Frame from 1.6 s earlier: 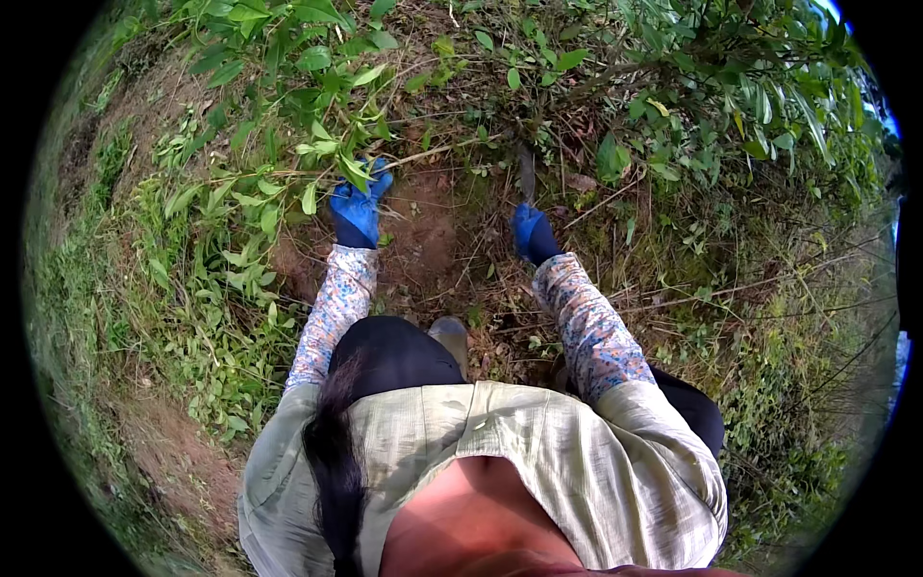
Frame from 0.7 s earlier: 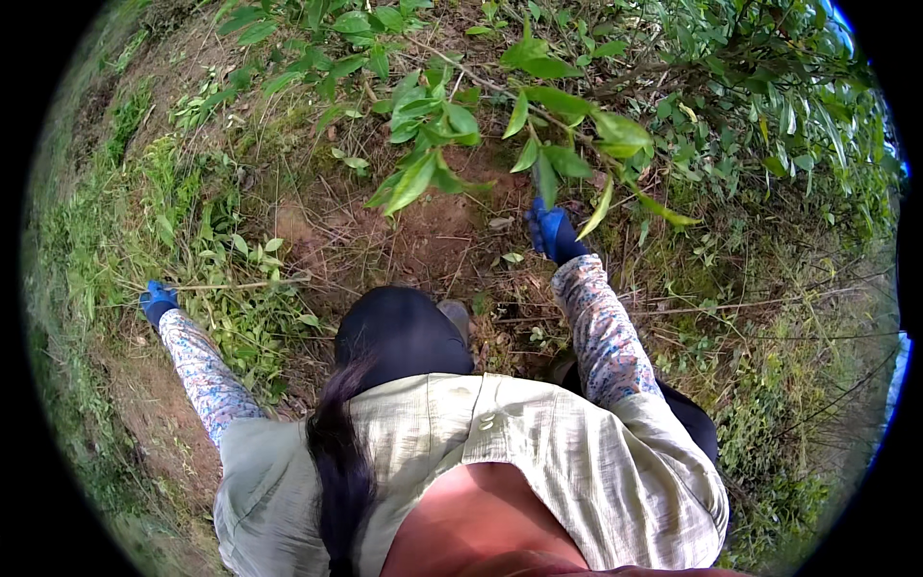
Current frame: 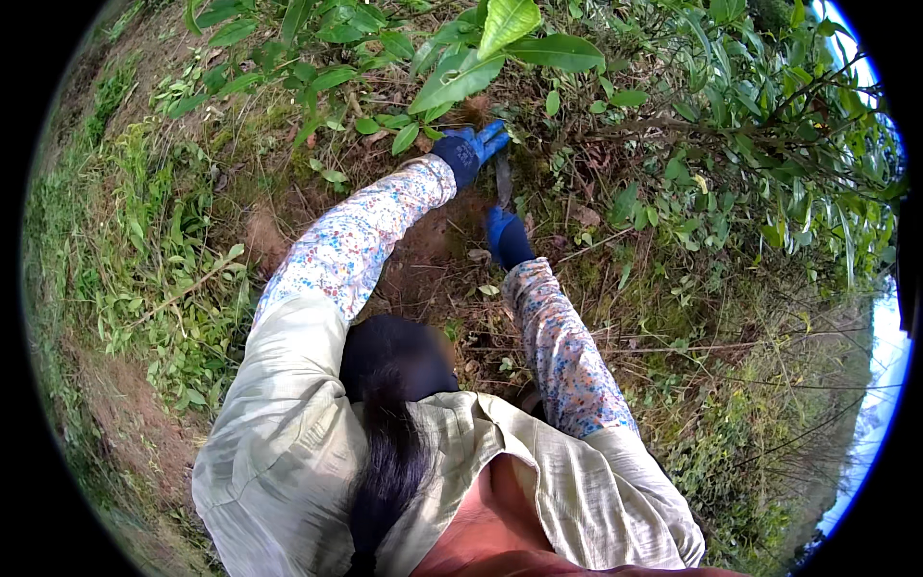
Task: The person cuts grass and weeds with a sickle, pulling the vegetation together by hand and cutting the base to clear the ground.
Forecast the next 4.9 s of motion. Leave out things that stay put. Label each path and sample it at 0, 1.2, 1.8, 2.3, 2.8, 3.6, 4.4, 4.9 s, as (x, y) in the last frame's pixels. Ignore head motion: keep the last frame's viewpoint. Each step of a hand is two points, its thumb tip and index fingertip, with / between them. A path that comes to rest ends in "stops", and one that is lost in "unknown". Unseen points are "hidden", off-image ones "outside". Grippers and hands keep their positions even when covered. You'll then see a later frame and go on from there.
curved metal sickle: (503, 185) (534, 288) (597, 262) (722, 410) (689, 404) (648, 394) (648, 414) (647, 431)
bundle of dry grass and weed stalks: hidden hidden hidden hidden hidden hidden (713, 387) (702, 358)
left hand: (462, 155)/(500, 132) (482, 242)/(504, 207) (348, 271)/(353, 259) (288, 264)/(288, 242) (416, 218)/(427, 189) (689, 357)/(689, 354) (696, 380)/(706, 397) (700, 351)/(702, 352)
right hand: (491, 207)/(485, 225) (518, 332)/(520, 341) (592, 320)/(593, 324) (705, 414)/(708, 417) (628, 422)/(622, 425) (625, 415)/(619, 414) (631, 418)/(622, 416) (631, 428)/(622, 426)

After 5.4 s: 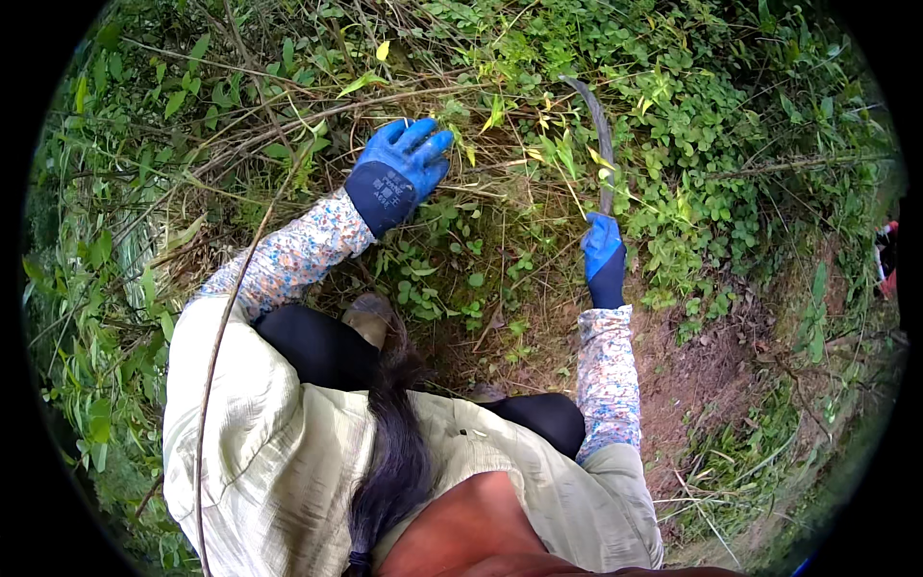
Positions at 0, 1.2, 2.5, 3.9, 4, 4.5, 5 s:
curved metal sickle: (603, 149) (495, 37) (409, 265) (392, 29) (382, 18) (327, 156) (345, 192)
bundle of dry grass and weed stalks: (450, 156) (410, 201) (353, 258) (293, 199) (289, 196) (290, 177) (283, 171)
left hand: (423, 177)/(443, 162) (389, 207)/(407, 187) (324, 248)/(354, 221) (271, 188)/(278, 165) (269, 186)/(278, 162) (274, 165)/(299, 135) (272, 152)/(268, 155)
right hand: (592, 223)/(591, 220) (493, 86)/(490, 98) (433, 296)/(439, 295) (404, 84)/(401, 85) (391, 70)/(388, 74) (354, 183)/(358, 177) (398, 249)/(389, 223)

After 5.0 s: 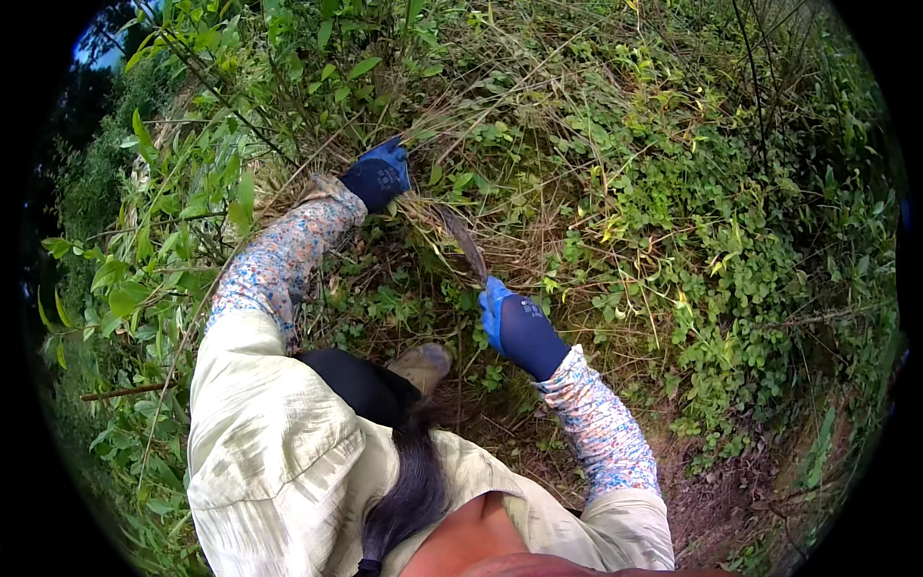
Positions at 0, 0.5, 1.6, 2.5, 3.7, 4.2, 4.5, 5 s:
curved metal sickle: (467, 245) (656, 297) (622, 321) (511, 330) (571, 286) (578, 295) (647, 307) (699, 438)
bundle of dry grass and weed stalks: (407, 202) (486, 329) (469, 356) (394, 328) (342, 224) (453, 256) (488, 252) (514, 377)
left hand: (404, 180)/(399, 181) (459, 334)/(468, 316) (442, 354)/(480, 332) (363, 325)/(382, 301) (325, 232)/(325, 211) (413, 293)/(425, 271) (434, 254)/(463, 224) (522, 360)/(531, 358)
right hand: (492, 312)/(492, 287) (637, 398)/(631, 378) (620, 383)/(612, 373) (532, 370)/(523, 373) (573, 347)/(561, 345) (568, 339)/(557, 340) (622, 385)/(617, 373) (648, 464)/(647, 452)

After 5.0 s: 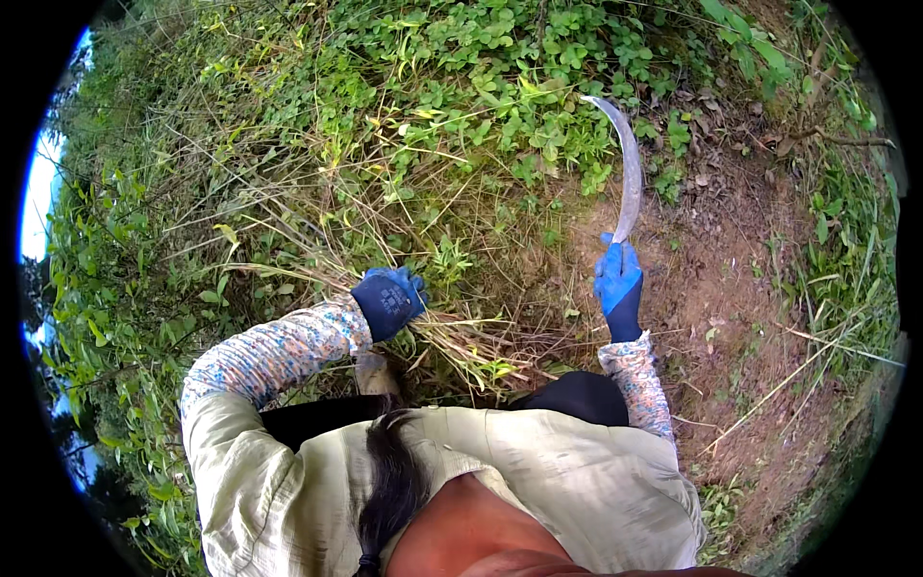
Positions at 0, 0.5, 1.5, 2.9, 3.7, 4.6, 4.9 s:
curved metal sickle: (630, 170) (542, 173) (584, 71) (621, 132) (612, 142) (697, 83) outside
bundle of dry grass and weed stalks: (411, 317) (464, 189) (427, 89) (350, 191) (423, 162) (385, 162) (388, 97)
left hand: (399, 301)/(406, 292) (467, 177)/(468, 168) (449, 72)/(444, 65) (330, 185)/(332, 177) (401, 175)/(403, 158) (384, 166)/(387, 157) (392, 81)/(395, 77)
right hand: (614, 243)/(604, 235) (559, 246)/(558, 230) (576, 112)/(571, 123) (610, 210)/(608, 202) (640, 177)/(643, 177) (684, 107)/(677, 111) (510, 19)/(518, 24)

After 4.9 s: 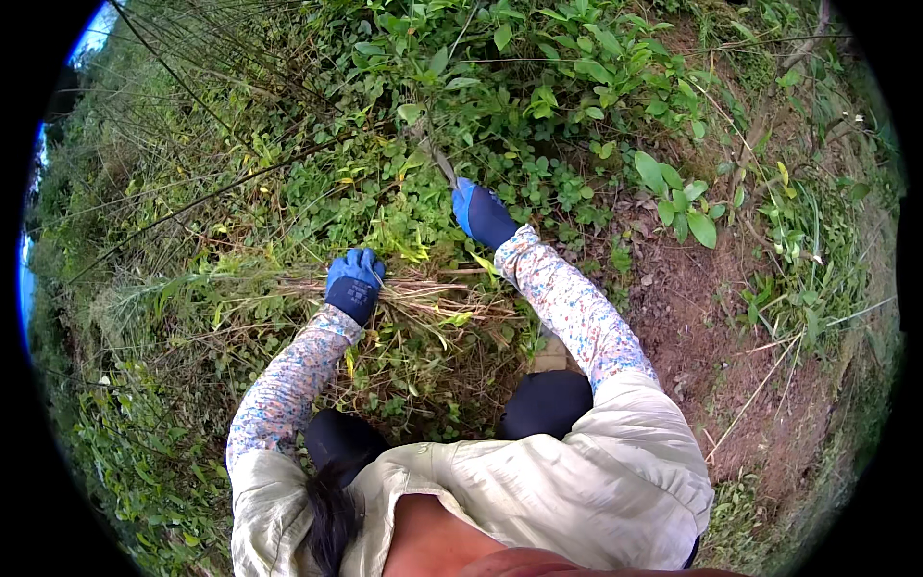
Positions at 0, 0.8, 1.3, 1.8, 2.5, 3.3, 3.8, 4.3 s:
curved metal sickle: (440, 160) (501, 219) (583, 204) (560, 117) (573, 209) (506, 78) (489, 85) hidden
bundle of dry grass and weed stalks: (368, 291) (428, 225) (379, 317) (407, 240) (466, 193) (388, 223) (430, 120) (415, 141)
left hand: (366, 276)/(368, 270) (422, 222)/(436, 198) (374, 318)/(376, 300) (420, 223)/(423, 217) (470, 190)/(470, 188) (384, 217)/(383, 206) (434, 111)/(436, 92) (416, 140)/(415, 132)
right hand: (458, 195)/(464, 193) (518, 250)/(521, 250) (591, 269)/(582, 274) (571, 138)/(566, 146) (593, 259)/(596, 260) (508, 105)/(502, 119) (527, 143)/(518, 134) (509, 90)/(507, 79)

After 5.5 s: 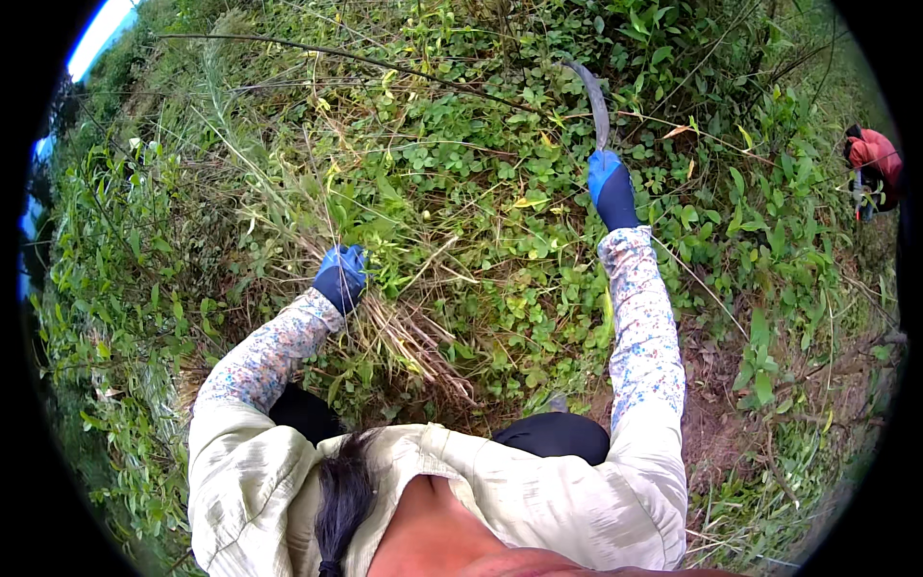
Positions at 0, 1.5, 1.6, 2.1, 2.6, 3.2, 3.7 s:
curved metal sickle: (597, 107) (447, 46) (402, 117) (422, 159) (485, 272) (418, 63) (420, 141)
bundle of dry grass and weed stalks: (353, 291) (369, 281) (360, 287) (331, 167) (350, 316) (363, 298) (374, 280)
left hand: (356, 268)/(358, 258) (376, 262)/(371, 250) (371, 261)/(364, 248) (377, 167)/(384, 145) (358, 288)/(350, 287) (391, 279)/(386, 281) (392, 265)/(388, 261)
right hand: (589, 156)/(590, 166) (451, 79)/(454, 85) (421, 144)/(424, 145) (488, 217)/(490, 214) (526, 333)/(520, 327) (433, 91)/(434, 95) (445, 189)/(450, 187)

